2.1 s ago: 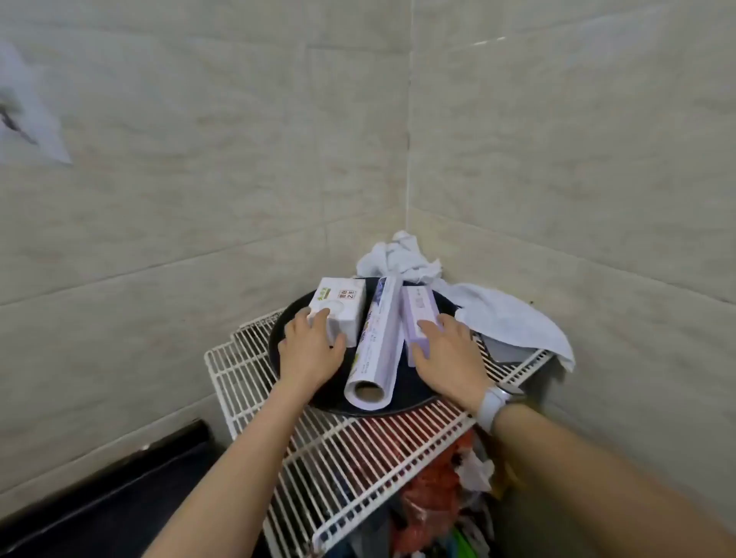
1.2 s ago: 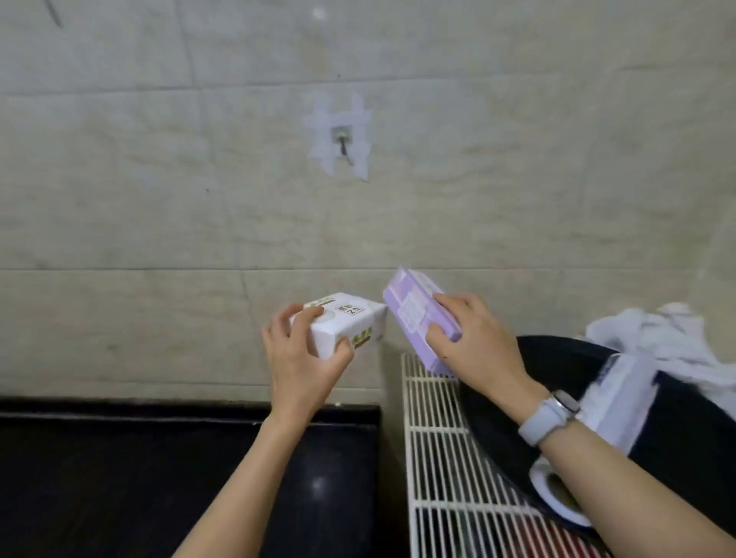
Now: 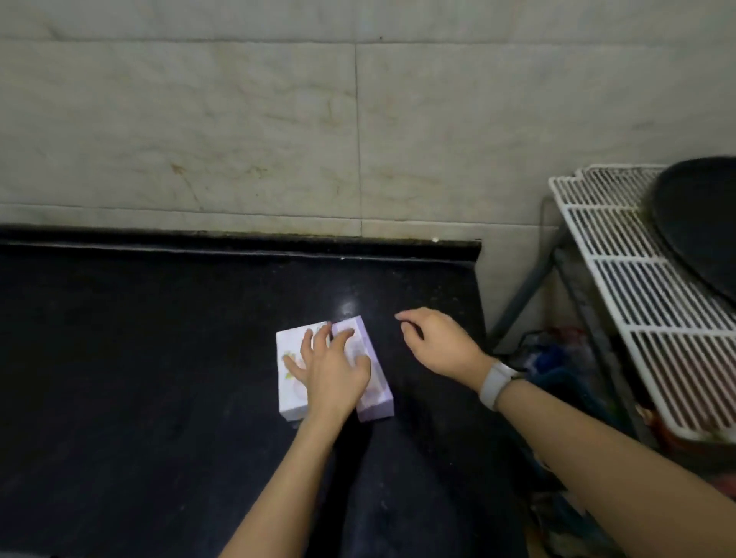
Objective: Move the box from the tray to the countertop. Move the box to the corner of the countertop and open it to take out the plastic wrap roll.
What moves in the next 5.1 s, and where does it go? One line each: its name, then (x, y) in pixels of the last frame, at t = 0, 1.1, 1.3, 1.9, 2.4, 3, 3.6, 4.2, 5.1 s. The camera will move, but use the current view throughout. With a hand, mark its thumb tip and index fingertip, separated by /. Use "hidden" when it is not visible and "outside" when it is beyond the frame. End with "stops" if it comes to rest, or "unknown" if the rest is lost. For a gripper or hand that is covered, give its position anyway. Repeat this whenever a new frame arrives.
white rectangular tissue pack: (301, 370) (366, 339) (380, 333) (311, 364) (302, 361) (271, 401) outside outside outside
purple cardboard box: (366, 368) (363, 351) (363, 351) (363, 351) (363, 351) (343, 366) outside outside outside
thick plastic wrap roll: hidden outside outside (405, 354) (382, 353) (389, 358) (389, 358) hidden hidden
printed paper sleeve: hidden outside outside (405, 354) (382, 353) (392, 357) (392, 357) hidden hidden
left hand: (356, 354)/(350, 327) (720, 258)/(709, 234) (643, 214)/(647, 199) (321, 375)/(308, 352) (328, 377)/(300, 356) (304, 424)/(261, 385) outside outside outside
right hand: (402, 319)/(394, 310) outside outside (402, 385)/(408, 331) (385, 382)/(376, 356) (341, 415)/(338, 367) outside/(162, 528) outside outside

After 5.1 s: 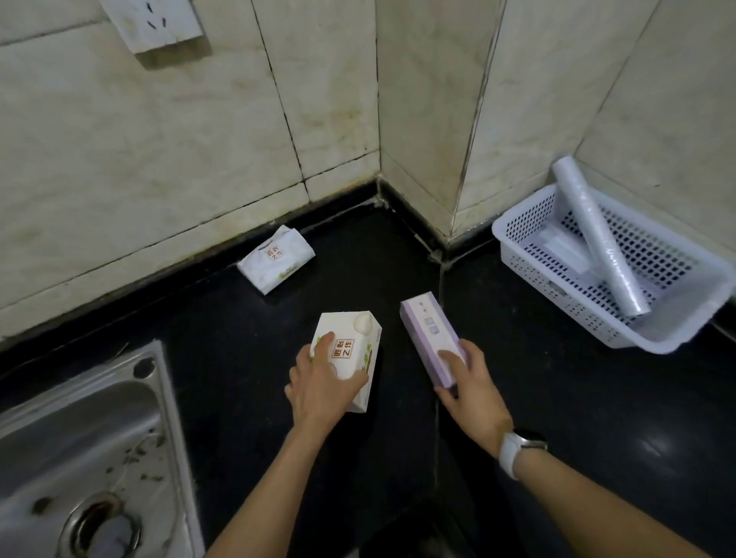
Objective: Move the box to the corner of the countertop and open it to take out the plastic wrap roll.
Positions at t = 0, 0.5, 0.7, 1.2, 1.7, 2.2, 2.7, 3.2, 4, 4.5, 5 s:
white rectangular tissue pack: (347, 354) (357, 316) (348, 323) stops
purple cardboard box: (434, 338) (427, 304) (436, 303) (443, 333) (459, 332) (454, 321) (453, 330) (450, 323) (470, 335) (459, 335) (465, 338)
small white plastic roll in clear wrapping: hidden hidden hidden hidden hidden (455, 329) (453, 330) (451, 328) (478, 337) (606, 258) (539, 277)
left hand: (361, 371)/(326, 330) (378, 338)/(350, 296) (416, 329)/(391, 274) (458, 328)/(457, 292) (466, 356)/(460, 307) (465, 348)/(455, 293) (469, 372)/(443, 277) (463, 350)/(452, 276) (481, 355)/(475, 308) (525, 339)/(502, 283) (526, 281)/(525, 243)
right hand: (436, 385)/(444, 342) (439, 331)/(445, 308) (472, 295)/(470, 284) (474, 309)/(470, 281) (507, 304)/(500, 304) (483, 323)/(474, 321) (456, 341)/(452, 295) (459, 341)/(460, 290) (484, 328)/(480, 329) (653, 269)/(641, 270) (582, 288)/(579, 296)

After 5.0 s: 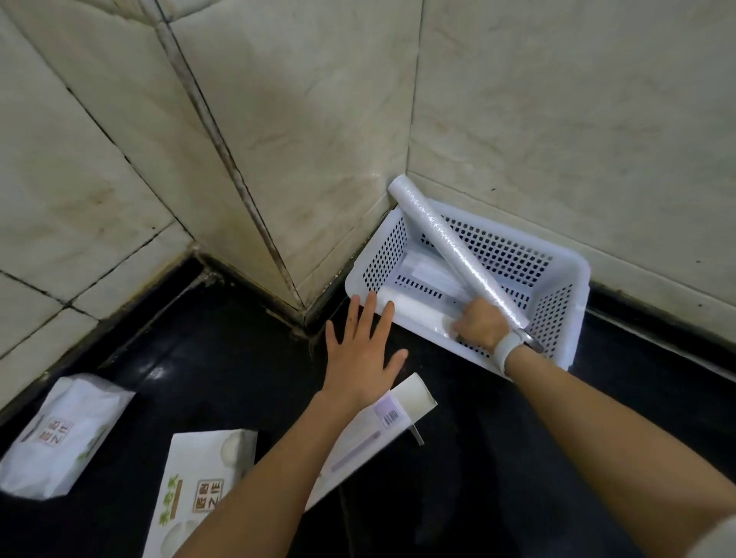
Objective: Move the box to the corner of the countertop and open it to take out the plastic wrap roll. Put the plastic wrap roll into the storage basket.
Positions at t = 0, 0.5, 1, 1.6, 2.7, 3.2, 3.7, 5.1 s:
white rectangular tissue pack: (201, 495) (196, 495) (205, 408) (183, 306) hidden hidden hidden (178, 313)
left hand: (402, 346)/(387, 297) (258, 454)/(212, 419) (215, 431)/(205, 379) (194, 322)/(171, 285) outside outside outside unknown
right hand: (462, 320)/(462, 332) (326, 396)/(313, 372) (258, 430)/(228, 401) (262, 395)/(254, 363) outside unknown

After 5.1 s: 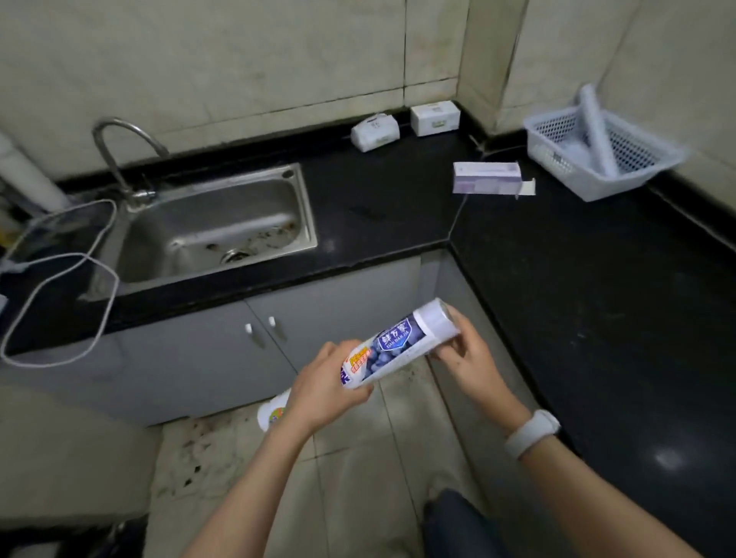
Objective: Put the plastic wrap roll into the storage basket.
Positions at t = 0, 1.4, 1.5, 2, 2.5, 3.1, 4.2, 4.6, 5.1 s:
thick plastic wrap roll: (359, 364) (465, 161) (471, 163) (524, 158) (569, 112) (578, 138) (597, 133) stops
printed paper sleeve: (359, 364) (451, 158) (441, 149) (433, 156) stops
small white plastic roll in clear wrapping: (553, 159) (553, 159) (553, 159) (553, 159) (553, 159) (553, 159) (553, 159) (548, 142) (550, 140)
left hand: (369, 388)/(367, 348) (442, 126)/(444, 134) (435, 115)/(433, 124) (512, 131)/(515, 131) (541, 107)/(570, 89) (549, 141)/(547, 124) (538, 134)/(543, 120) (532, 131)/(537, 128) (531, 136)/(535, 133)
right hand: (429, 342)/(431, 306) (532, 127)/(522, 127) (542, 127)/(532, 126) (611, 129)/(596, 129) (592, 121)/(618, 101) (575, 149)/(595, 148) (591, 147)/(606, 132) (561, 153)/(560, 163) (556, 156)/(564, 151)

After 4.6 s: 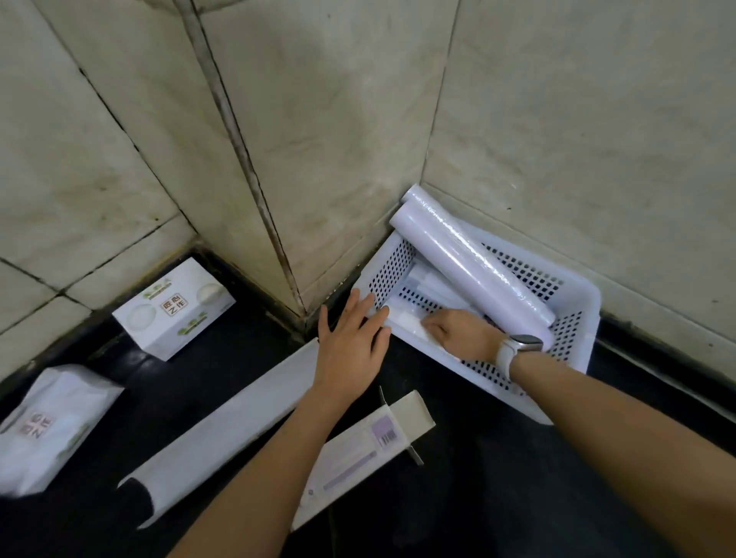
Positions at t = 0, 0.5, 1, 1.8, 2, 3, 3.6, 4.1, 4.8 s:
flat clear packet of plastic bags: (437, 289) (431, 297) (428, 298) (426, 309) (427, 303) (419, 317) (417, 307) (422, 311) (429, 312)
right hand: (437, 326)/(442, 339) (422, 308)/(423, 285) (421, 302)/(426, 258) (420, 310)/(416, 291) (431, 302)/(429, 295) (424, 329)/(411, 319) (429, 333)/(405, 306) (443, 335)/(415, 316) (482, 262)/(491, 269)

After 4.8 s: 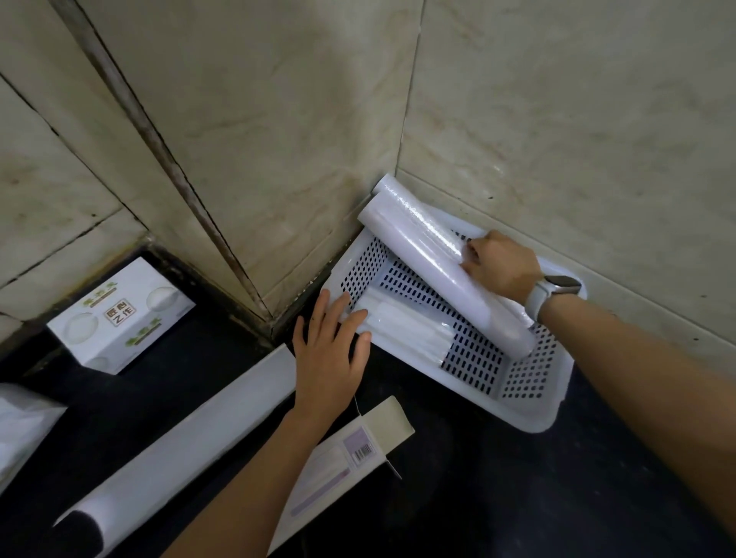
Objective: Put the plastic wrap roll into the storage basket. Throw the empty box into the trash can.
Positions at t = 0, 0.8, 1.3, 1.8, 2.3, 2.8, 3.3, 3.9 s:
thin shiny plastic wrap roll: (453, 247) (422, 262) (422, 265) (418, 264) (437, 265) stops
crumpled soft tissue pack: (23, 428) (23, 428) (23, 428) (23, 428) (23, 428) (25, 429) (127, 277) (117, 294)
left hand: (361, 332)/(362, 316) (363, 332)/(348, 298) (363, 333)/(350, 299) (350, 329)/(347, 296) outside outside (19, 401)/outside (82, 380)/(45, 350)
right hand: (463, 256)/(472, 264) (447, 303)/(456, 276) (438, 305)/(446, 275) (441, 309)/(438, 265) (117, 434)/(100, 411) outside (87, 311)/(83, 303) (108, 331)/(77, 302)

